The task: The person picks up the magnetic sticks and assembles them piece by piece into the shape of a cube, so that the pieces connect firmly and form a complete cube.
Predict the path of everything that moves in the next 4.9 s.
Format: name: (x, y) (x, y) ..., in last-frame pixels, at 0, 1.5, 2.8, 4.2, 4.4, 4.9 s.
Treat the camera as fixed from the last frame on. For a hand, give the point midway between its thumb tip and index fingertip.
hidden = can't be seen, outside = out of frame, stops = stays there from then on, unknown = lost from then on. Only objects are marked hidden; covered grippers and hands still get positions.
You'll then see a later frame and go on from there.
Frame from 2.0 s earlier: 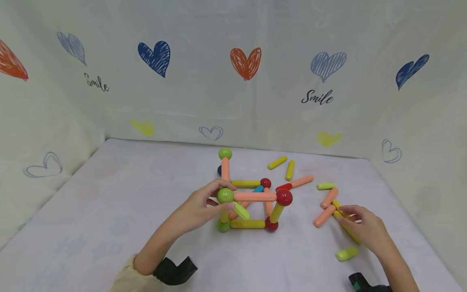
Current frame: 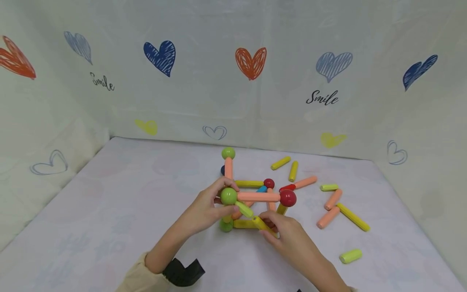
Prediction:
long yellow stick: (267, 230) (272, 226) (264, 221) stops
right hand: (257, 230) (279, 237) (261, 224) (264, 224) (265, 224) (269, 225)

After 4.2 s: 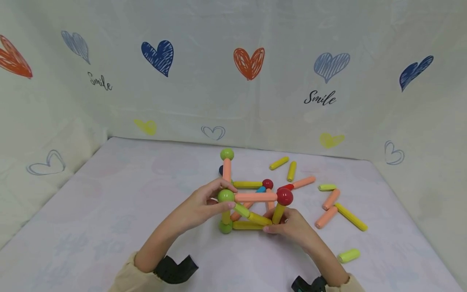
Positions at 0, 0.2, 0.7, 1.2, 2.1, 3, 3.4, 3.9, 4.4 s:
magnetic stick-and-ball cube frame: (251, 196) (252, 196) (252, 197) (249, 197) (240, 198) (242, 198) (250, 196) (254, 190) (254, 185)
short lime green stick: (241, 210) (242, 210) (241, 209) (236, 208) (219, 195) hidden hidden hidden hidden
long yellow stick: (260, 220) (261, 219) (260, 219) (255, 221) (233, 219) hidden hidden hidden hidden
left hand: (234, 200) (234, 201) (233, 204) (228, 201) (213, 181) (250, 223) (244, 216) (231, 196) (232, 190)
right hand: (263, 224) (263, 224) (267, 225) (265, 231) (249, 240) (275, 214) (279, 223) (274, 227) (279, 218)

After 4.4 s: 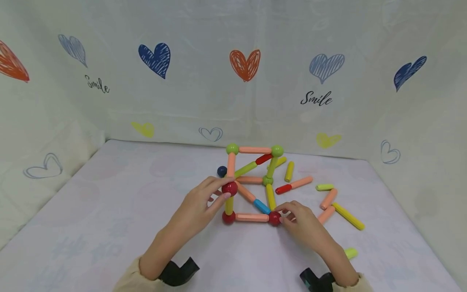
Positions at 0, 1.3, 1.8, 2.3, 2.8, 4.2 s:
long salmon pink stick: (325, 215) (320, 218) (310, 207) (276, 194) (257, 191) (261, 190)
left hand: (229, 190) (230, 189) (230, 190) (230, 190) (231, 190) (218, 172)
right hand: (277, 218) (320, 223) (309, 211) (277, 199) (258, 196) (271, 197)

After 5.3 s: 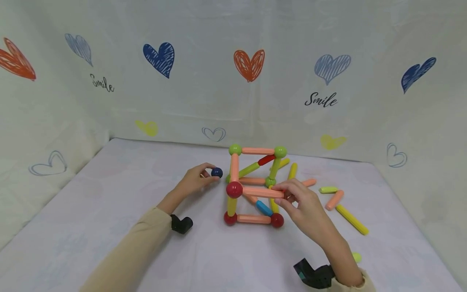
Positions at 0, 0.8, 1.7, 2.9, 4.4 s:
dark blue ball: (217, 173) (221, 215) (256, 234) stops
left hand: (214, 175) (220, 220) (257, 240) (242, 190) (247, 191)
right hand: (272, 199) (273, 198) (273, 198) (273, 196) (252, 242)

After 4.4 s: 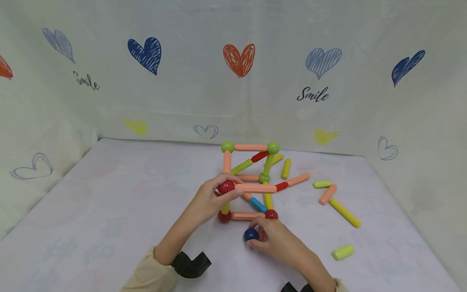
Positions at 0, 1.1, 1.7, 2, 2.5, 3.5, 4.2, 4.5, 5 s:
dark blue ball: (251, 236) (285, 191) stops
long yellow stick: (345, 213) (345, 213) (345, 213) (345, 213) (345, 213) (345, 213) (342, 207) (326, 202) (291, 207)
right hand: (246, 240) (284, 191) (283, 191) (288, 191) (329, 190) (344, 213) (340, 208) (324, 203) (289, 207)

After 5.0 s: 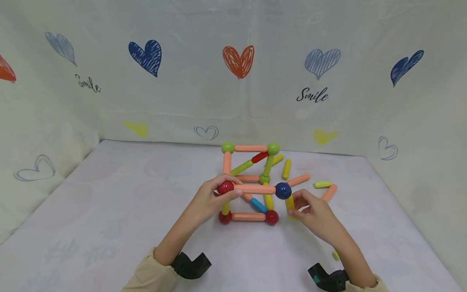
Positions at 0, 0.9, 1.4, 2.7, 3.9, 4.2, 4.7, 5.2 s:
long yellow stick: (290, 207) (276, 205) stops
long salmon pink stick: (329, 194) (329, 194) (329, 194) (329, 195) (330, 199) (319, 201) (281, 225) (249, 214)
right hand: (289, 207) (274, 205) (275, 205) (336, 191) (335, 192) (319, 198) (280, 220) (249, 213)

